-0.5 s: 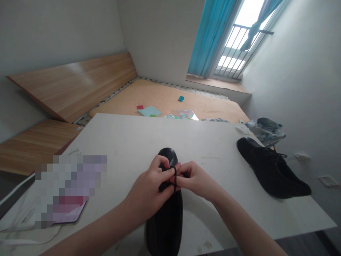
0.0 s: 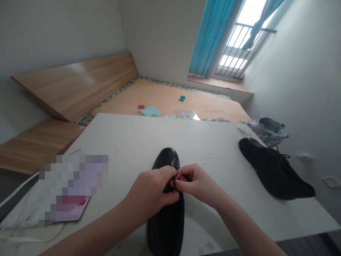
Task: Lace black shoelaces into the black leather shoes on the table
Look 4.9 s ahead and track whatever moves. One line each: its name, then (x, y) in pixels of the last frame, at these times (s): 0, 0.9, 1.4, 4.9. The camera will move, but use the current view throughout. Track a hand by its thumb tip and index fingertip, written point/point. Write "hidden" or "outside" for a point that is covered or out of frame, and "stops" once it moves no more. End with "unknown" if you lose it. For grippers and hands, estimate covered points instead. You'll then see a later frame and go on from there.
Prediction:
black shoelace: (175, 180) (172, 175) (172, 178) (245, 140)
left hand: (168, 189)/(170, 187) (164, 173)/(152, 185) (162, 173)/(153, 190) (167, 180)/(162, 188)
right hand: (173, 185)/(174, 189) (187, 177)/(187, 184) (192, 182)/(190, 187) unknown

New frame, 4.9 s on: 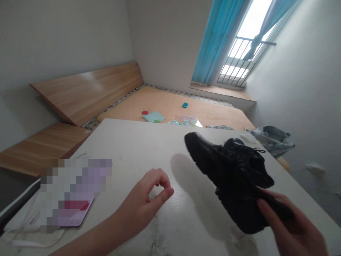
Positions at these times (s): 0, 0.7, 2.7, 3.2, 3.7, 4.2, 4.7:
black leather shoe: hidden (171, 200) (173, 199) (173, 199) (172, 198) (172, 200) (175, 191)
black shoelace: (229, 154) (229, 154) (175, 165) (173, 180) (174, 178) (171, 179) (179, 164)
left hand: (171, 188)/(166, 196) (172, 185)/(171, 175) (174, 160)/(174, 166) (162, 179)/(155, 199) (165, 182)/(172, 179) (164, 185)/(169, 180) (171, 156)/(159, 175)

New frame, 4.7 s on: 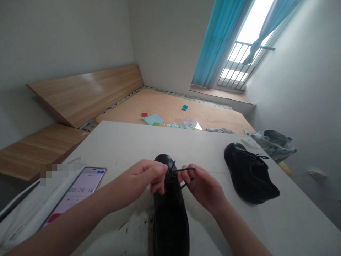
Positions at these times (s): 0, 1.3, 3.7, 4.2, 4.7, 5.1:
black leather shoe: (171, 208) (171, 208) (169, 205) (168, 215) stops
black shoelace: (177, 174) (184, 188) hidden (179, 182) (181, 186) (189, 161)
left hand: (168, 167)/(154, 188) (161, 234)/(144, 246) (157, 181)/(165, 180) (180, 175)/(173, 191) (152, 182)/(146, 191) (157, 158)/(151, 173)
right hand: (194, 170)/(197, 182) (215, 174)/(213, 191) unknown

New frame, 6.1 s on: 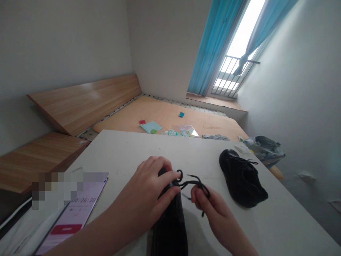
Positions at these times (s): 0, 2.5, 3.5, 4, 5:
black leather shoe: (170, 220) (154, 225) (155, 228) (155, 229) (156, 238)
black shoelace: (189, 183) (185, 183) (185, 183) (192, 200) (176, 212)
black insole: hidden (167, 211) (172, 217) (170, 219) (170, 228)
left hand: (175, 185)/(181, 181) (162, 193)/(158, 206) (163, 189)/(162, 195) (169, 199)/(168, 205) (165, 207)/(170, 211)
right hand: (195, 188)/(193, 203) outside/(165, 220) (193, 234)/(175, 241) (197, 216)/(194, 181) (194, 217)/(173, 199)

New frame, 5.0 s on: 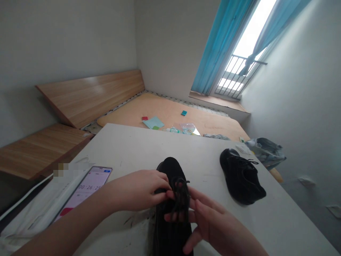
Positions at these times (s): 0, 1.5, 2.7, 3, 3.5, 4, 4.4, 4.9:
black leather shoe: (242, 177) (242, 177) (240, 176) (200, 182) (176, 211) (172, 211) stops
black leather shoe: (160, 220) (161, 216) (127, 134) (125, 133) stops
black shoelace: (245, 161) (245, 161) (245, 161) (245, 161) (245, 161) (181, 190) (182, 192) (183, 197)
black insole: (175, 210) (175, 202) (121, 122) stops
left hand: (168, 196)/(172, 200) (157, 196)/(161, 201) (134, 139)/(132, 122) (161, 180)/(167, 159) (176, 213)/(174, 202) (170, 195)/(169, 200) (176, 195)/(170, 206) (169, 194)/(176, 197)
right hand: (197, 203)/(177, 188) (204, 223)/(197, 220) (244, 189)/(247, 188) (206, 207)/(207, 207) unknown

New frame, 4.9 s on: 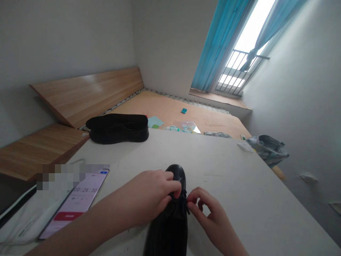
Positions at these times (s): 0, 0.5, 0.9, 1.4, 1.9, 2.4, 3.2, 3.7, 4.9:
black leather shoe: (169, 217) (171, 221) (169, 218) (170, 218) (170, 222) (171, 227) (176, 220) stops
black shoelace: (183, 199) (188, 203) (188, 202) (188, 205) (187, 202) (186, 209) (193, 207) (183, 206) (182, 190)
left hand: (166, 198)/(174, 201) (176, 218)/(170, 221) (172, 186)/(156, 204) (183, 246)/(181, 224) (168, 216)/(172, 213) (166, 215)/(176, 218) (172, 197)/(180, 197) (183, 210)/(178, 207) (173, 194)/(175, 195)
right hand: (188, 200)/(188, 207) (231, 214)/(225, 222) (283, 226)/(272, 237) (182, 221)/(176, 206) (186, 214)/(180, 210) (192, 214)/(187, 212) (231, 207)/(218, 232) (226, 241)/(211, 254) (189, 189)/(188, 193)

